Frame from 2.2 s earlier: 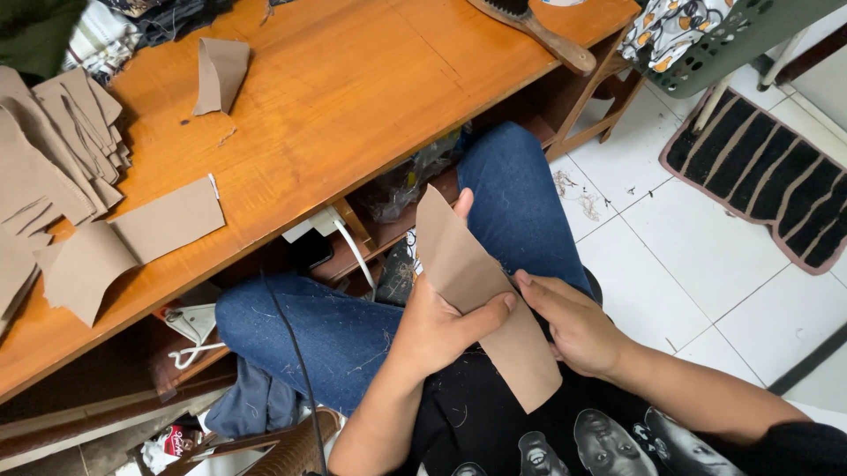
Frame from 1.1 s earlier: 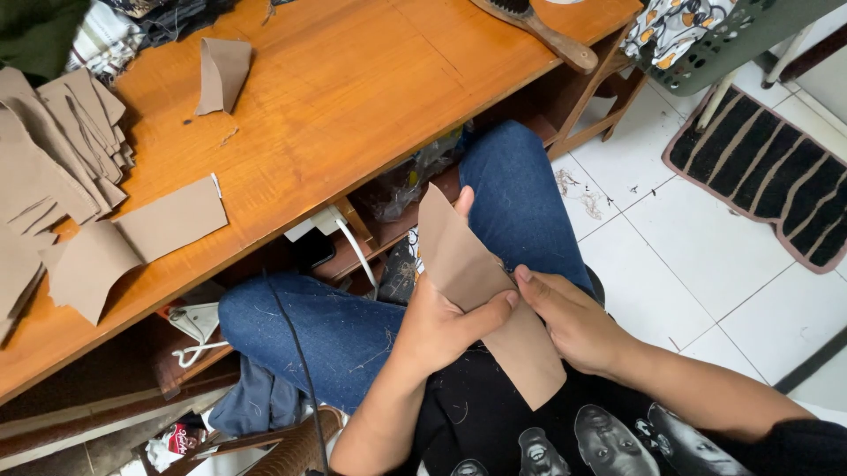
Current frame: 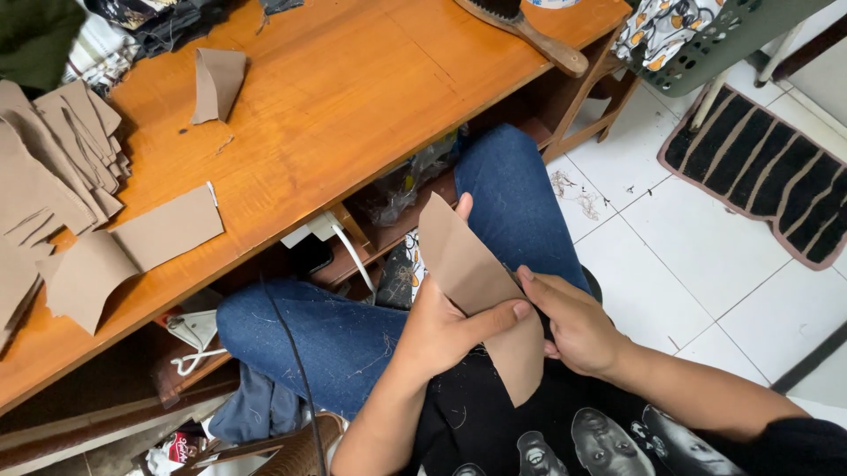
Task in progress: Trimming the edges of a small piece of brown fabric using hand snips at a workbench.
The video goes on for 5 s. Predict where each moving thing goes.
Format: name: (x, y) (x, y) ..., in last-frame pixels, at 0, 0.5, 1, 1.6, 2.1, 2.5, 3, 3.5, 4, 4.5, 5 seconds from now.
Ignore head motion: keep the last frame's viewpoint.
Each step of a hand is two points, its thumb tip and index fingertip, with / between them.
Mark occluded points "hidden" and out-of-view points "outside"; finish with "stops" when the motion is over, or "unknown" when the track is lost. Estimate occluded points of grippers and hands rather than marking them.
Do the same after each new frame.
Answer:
black hand snips: (535, 307) (533, 305) (534, 304) (528, 301) (527, 300) (532, 295) (532, 289) (531, 309) (531, 313) stops
left hand: (522, 310)/(480, 212) (524, 315)/(480, 215) (527, 314)/(512, 241) (519, 307)/(507, 248) (515, 302)/(505, 252) (507, 297)/(500, 256) (473, 270)/(479, 240) (488, 292)/(469, 283) (495, 289)/(469, 266) (504, 287)/(474, 252) (509, 290)/(474, 250)
right hand: (528, 268)/(520, 324) (524, 266)/(512, 322) (529, 266)/(519, 321) (523, 261)/(505, 322) (521, 258)/(508, 320) (529, 263)/(496, 300) (504, 301)/(509, 313) (529, 293)/(502, 318) (530, 278)/(519, 336) stops

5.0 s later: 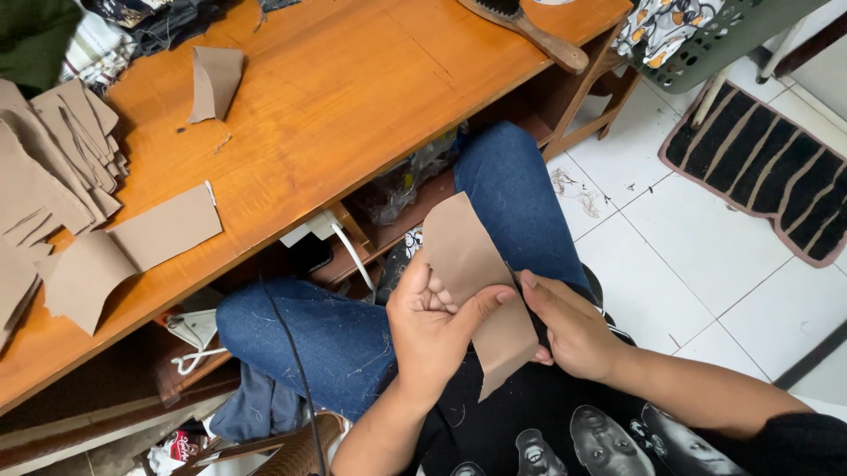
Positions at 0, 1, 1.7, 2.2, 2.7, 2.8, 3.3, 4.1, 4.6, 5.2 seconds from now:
black hand snips: (533, 313) (532, 307) (533, 307) (531, 301) (536, 301) (536, 300) (536, 299) stops
left hand: (507, 288)/(472, 248) (509, 291)/(463, 235) (510, 292)/(460, 231) (511, 293)/(454, 225) (521, 298)/(460, 222) (523, 299)/(460, 222) (517, 292)/(443, 217) (521, 296)/(449, 220) stops
right hand: (530, 275)/(515, 339) (534, 270)/(509, 334) (541, 269)/(521, 332) (541, 269)/(522, 331) (535, 262)/(523, 332) (534, 261)/(524, 332) (535, 262)/(525, 330) (538, 253)/(517, 325) (535, 248)/(506, 323) (540, 252)/(524, 321)

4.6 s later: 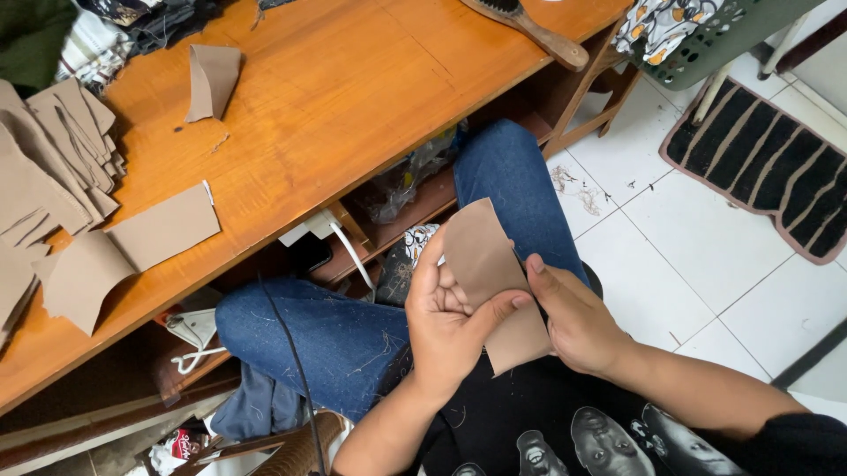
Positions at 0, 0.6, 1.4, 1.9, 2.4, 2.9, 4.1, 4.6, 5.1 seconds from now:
brown fabric piece: (494, 282) (496, 282) (495, 282) (502, 285) (507, 285) (508, 287) (516, 293) stops
black hand snips: (535, 292) (537, 293) (533, 287) (539, 289) (541, 284) (541, 283) (546, 280) stops
left hand: (525, 297)/(451, 218) (527, 295)/(449, 215) (530, 296)/(450, 216) (533, 303)/(454, 216) (539, 305)/(459, 217) (540, 306)/(462, 218) (550, 318)/(477, 223) (556, 323)/(486, 223) (555, 323)/(486, 224)
right hand: (534, 248)/(506, 324) (540, 252)/(524, 321) (536, 248)/(500, 316) (544, 248)/(521, 312) (538, 241)/(523, 312) (540, 238)/(522, 316) (546, 239)/(511, 293) (550, 234)/(509, 279) (550, 233)/(509, 282)

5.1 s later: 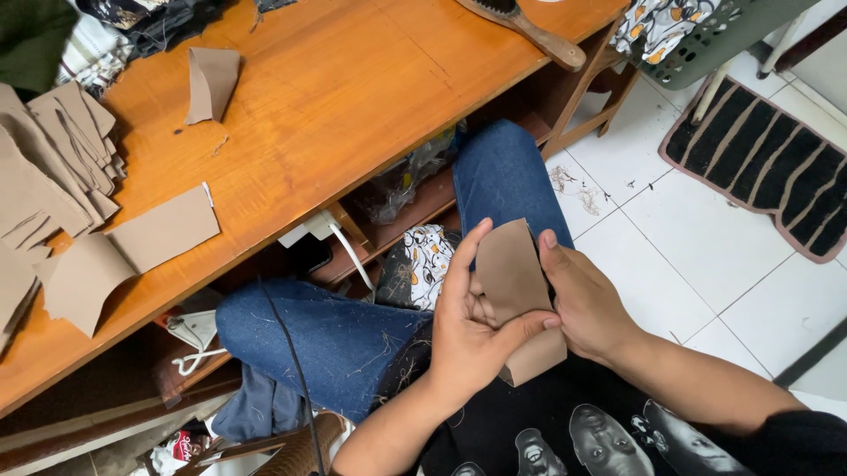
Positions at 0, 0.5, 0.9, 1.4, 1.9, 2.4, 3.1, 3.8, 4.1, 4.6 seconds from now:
brown fabric piece: (517, 295) (527, 299) (524, 294) (527, 296) (527, 298) (529, 298) (429, 261) (465, 266) (440, 265) (410, 276)
black hand snips: (545, 272) (550, 269) (549, 266) (548, 268) (546, 262) (545, 259) (523, 282) (552, 268) (563, 275) (559, 278)
left hand: (553, 321)/(484, 222) (560, 330)/(493, 224) (553, 320)/(501, 227) (556, 324)/(520, 239) (557, 327)/(525, 243) (560, 326)/(528, 243) (406, 235)/(357, 185) (459, 256)/(464, 202) (483, 287)/(455, 205) (462, 291)/(387, 197)
right hand: (548, 231)/(507, 281) (552, 228)/(519, 270) (555, 226)/(511, 267) (551, 225)/(515, 274) (554, 221)/(519, 277) (554, 223)/(523, 282) (482, 317)/(523, 302) (491, 294)/(541, 291) (495, 301)/(548, 297) (506, 308)/(548, 302)

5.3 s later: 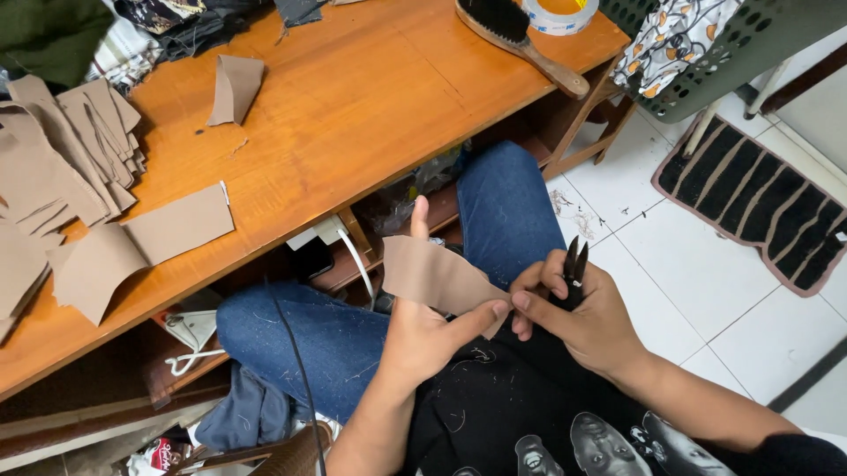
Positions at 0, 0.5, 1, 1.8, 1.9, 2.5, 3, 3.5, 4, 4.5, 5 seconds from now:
black hand snips: (572, 276) (538, 322) (536, 329) (533, 329) stops
right hand: (519, 295)/(561, 298) (533, 282)/(533, 334) (519, 295)/(537, 343) (515, 294)/(538, 343) (516, 294)/(538, 344) (517, 293)/(539, 343) (517, 293)/(540, 342) (515, 290)/(535, 341) stops

